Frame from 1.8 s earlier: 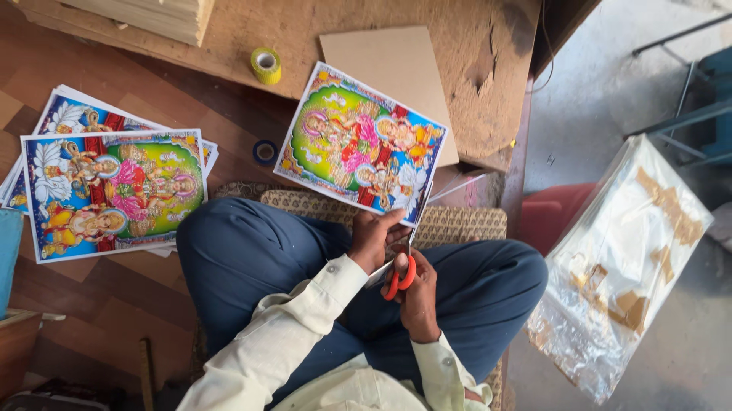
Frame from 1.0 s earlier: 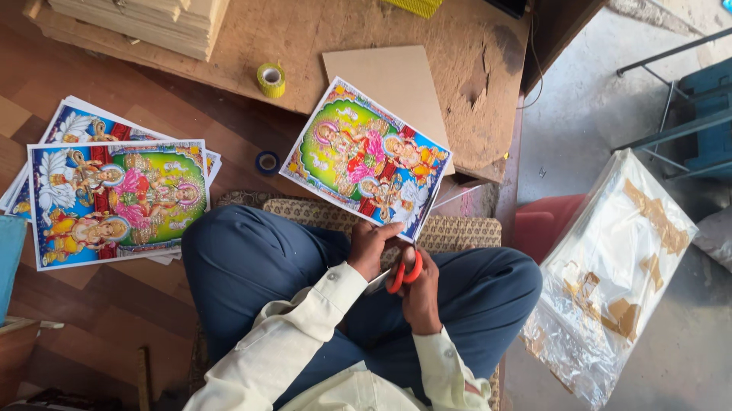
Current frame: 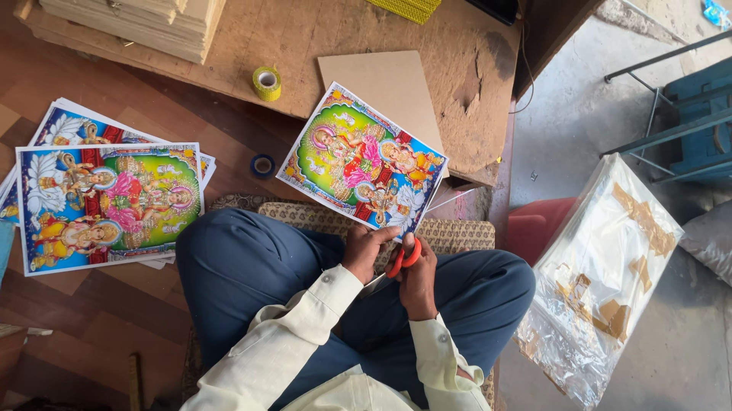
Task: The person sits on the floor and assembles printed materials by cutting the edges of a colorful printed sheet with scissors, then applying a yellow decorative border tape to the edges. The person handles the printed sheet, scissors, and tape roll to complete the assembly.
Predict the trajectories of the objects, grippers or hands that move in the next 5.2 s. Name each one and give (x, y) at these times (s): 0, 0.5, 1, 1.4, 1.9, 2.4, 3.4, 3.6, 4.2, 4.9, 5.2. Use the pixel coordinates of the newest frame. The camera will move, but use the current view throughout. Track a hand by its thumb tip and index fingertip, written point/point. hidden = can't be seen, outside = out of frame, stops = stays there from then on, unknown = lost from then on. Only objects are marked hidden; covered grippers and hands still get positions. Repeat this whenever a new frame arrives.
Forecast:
colorful deity print: (363, 161) (364, 167) (365, 169) (364, 172) (362, 157) (360, 129) (341, 87) (341, 89) (352, 117) (369, 119) (369, 118)
orange-handled scissors: (409, 247) (417, 239) (416, 237) (423, 232) (367, 305) hidden hidden hidden (363, 302) stops
left hand: (394, 230)/(393, 222) (395, 236)/(398, 225) (391, 237)/(393, 227) (385, 238)/(388, 232) (375, 223)/(374, 210) (346, 161)/(335, 141) (385, 166)/(390, 131) (372, 162)/(380, 123) (318, 181)/(311, 133) (333, 185)/(319, 145) (334, 183)/(318, 146)
right hand: (411, 233)/(400, 244) (421, 228)/(404, 235) (418, 224)/(408, 237) (422, 227)/(409, 236) (354, 311)/(373, 290) (392, 199)/(406, 162) (372, 134)/(375, 139) (373, 135)/(375, 141) (386, 178)/(390, 158) (402, 193)/(410, 162) (403, 192)/(412, 160)

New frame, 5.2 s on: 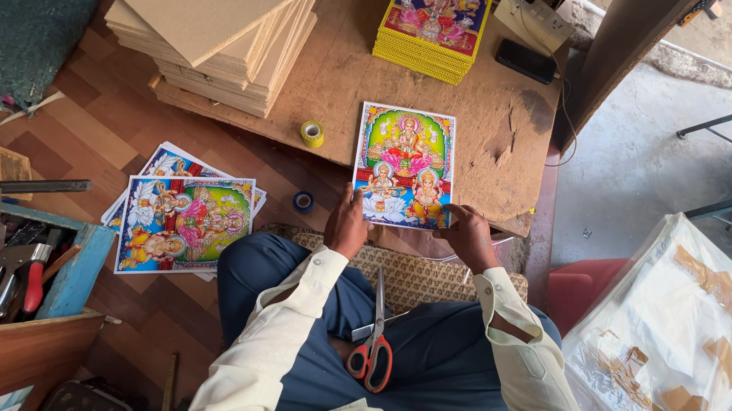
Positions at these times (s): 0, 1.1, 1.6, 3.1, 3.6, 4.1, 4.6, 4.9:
colorful deity print: (404, 166) (407, 160) (413, 159) (394, 160) (384, 153) stops
left hand: (368, 222)/(356, 188) (368, 216)/(360, 201) (369, 210)/(359, 188) (321, 195)/(321, 185) (327, 196)/(324, 194) (333, 200)/(328, 196) (337, 206)/(332, 200) (339, 207)/(334, 199)
right hand: (435, 237)/(445, 206) (444, 230)/(454, 215) (452, 230)/(462, 213) outside outside/(606, 407) (628, 371)/(630, 362) (631, 322)/(651, 313) (617, 323)/(643, 308)

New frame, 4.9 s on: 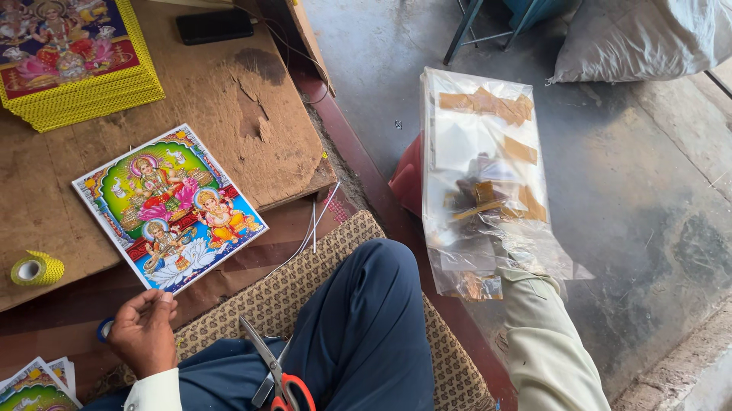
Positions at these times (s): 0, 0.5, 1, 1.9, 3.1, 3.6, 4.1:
colorful deity print: (170, 211) (170, 211) (165, 206) (168, 208) (199, 192) (181, 204) (181, 204)
clear plastic sheet: hidden hidden hidden hidden (310, 140) (184, 185) (204, 197)
left hand: (166, 293)/(156, 291) (170, 293)/(160, 289) (174, 292)/(163, 292) (179, 291)/(168, 288) (219, 259)/(216, 256) (190, 246)/(157, 225) (186, 237)/(150, 224)
right hand: (457, 178)/(464, 153) (456, 246)/(466, 209) (468, 261)/(468, 239) (485, 264)/(479, 258) (393, 114)/(386, 80) (265, 179)/(256, 132) (284, 203)/(284, 188)

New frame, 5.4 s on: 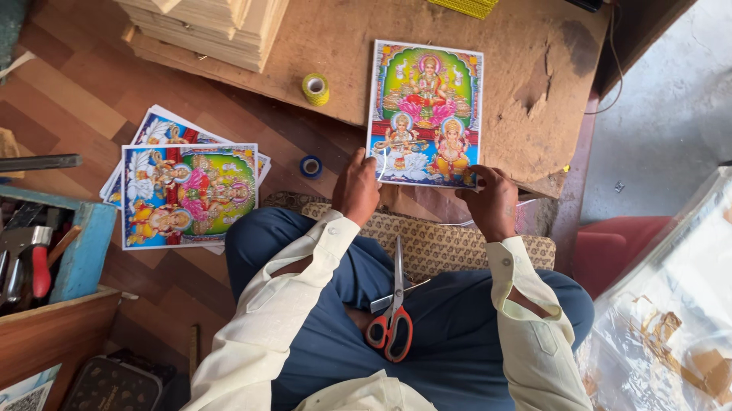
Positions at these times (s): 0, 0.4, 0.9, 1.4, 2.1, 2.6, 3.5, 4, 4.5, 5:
left hand: (376, 182)/(373, 164) (375, 180)/(373, 168) (375, 175)/(374, 160) (373, 173)/(371, 150) (373, 174)/(370, 149) (373, 173)/(371, 149) (373, 172)/(369, 151) (374, 171)/(370, 158) stops

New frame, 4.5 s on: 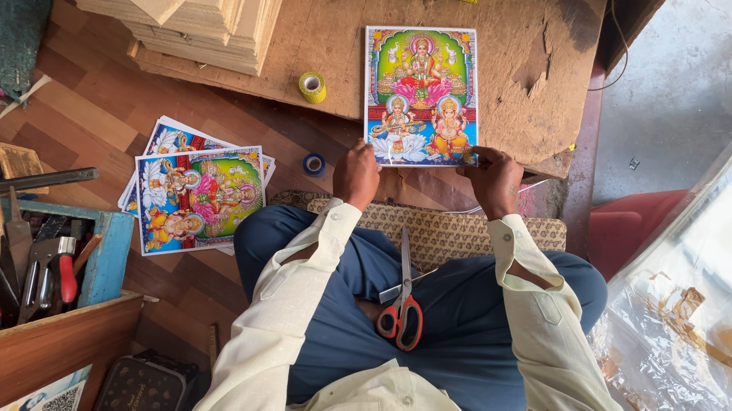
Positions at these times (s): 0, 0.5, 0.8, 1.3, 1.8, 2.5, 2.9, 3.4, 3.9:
yellow patterned tape roll: (312, 87) (312, 87) (312, 87) (312, 87) (312, 87) (420, 194) (419, 197) (413, 196) (342, 182)
left hand: (375, 165)/(371, 155) (376, 166)/(373, 155) (377, 165)/(373, 154) (369, 162)/(372, 150) (351, 124)/(334, 106) (409, 208)/(414, 194) (413, 211)/(415, 197) (424, 212)/(405, 207) (369, 186)/(341, 188)
right hand: (460, 170)/(475, 150) (460, 169)/(476, 149) (460, 171)/(476, 150) (460, 170)/(473, 150) (461, 174)/(477, 145) (448, 199)/(437, 182) (436, 199)/(431, 192) (429, 195)/(426, 195) (474, 180)/(472, 186)

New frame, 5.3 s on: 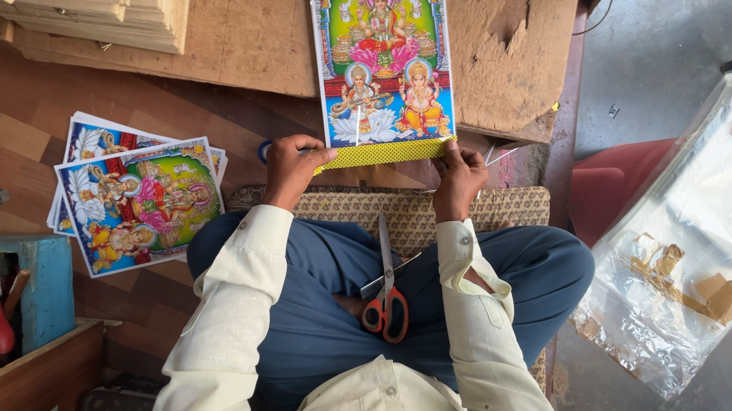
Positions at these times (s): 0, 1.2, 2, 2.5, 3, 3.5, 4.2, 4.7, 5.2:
yellow patterned tape roll: (311, 161) (314, 161) (325, 155) (325, 155) (324, 153) (324, 154) (332, 155) (339, 151) (338, 150)
left hand: (334, 152)/(327, 151) (338, 148)/(333, 149) (346, 144)/(342, 145) (346, 144)/(343, 144) (346, 143)/(342, 142) (345, 145)/(340, 144) (355, 141)/(350, 142) (356, 138)/(358, 139) (348, 139)/(355, 113)
right hand: (456, 142)/(453, 152) (456, 138)/(456, 148) (392, 160)/(406, 133) (413, 161)/(441, 130) (443, 136)/(456, 111) (453, 141)/(451, 116) (432, 143)/(429, 111) (381, 167)/(372, 141) (383, 180)/(384, 160)

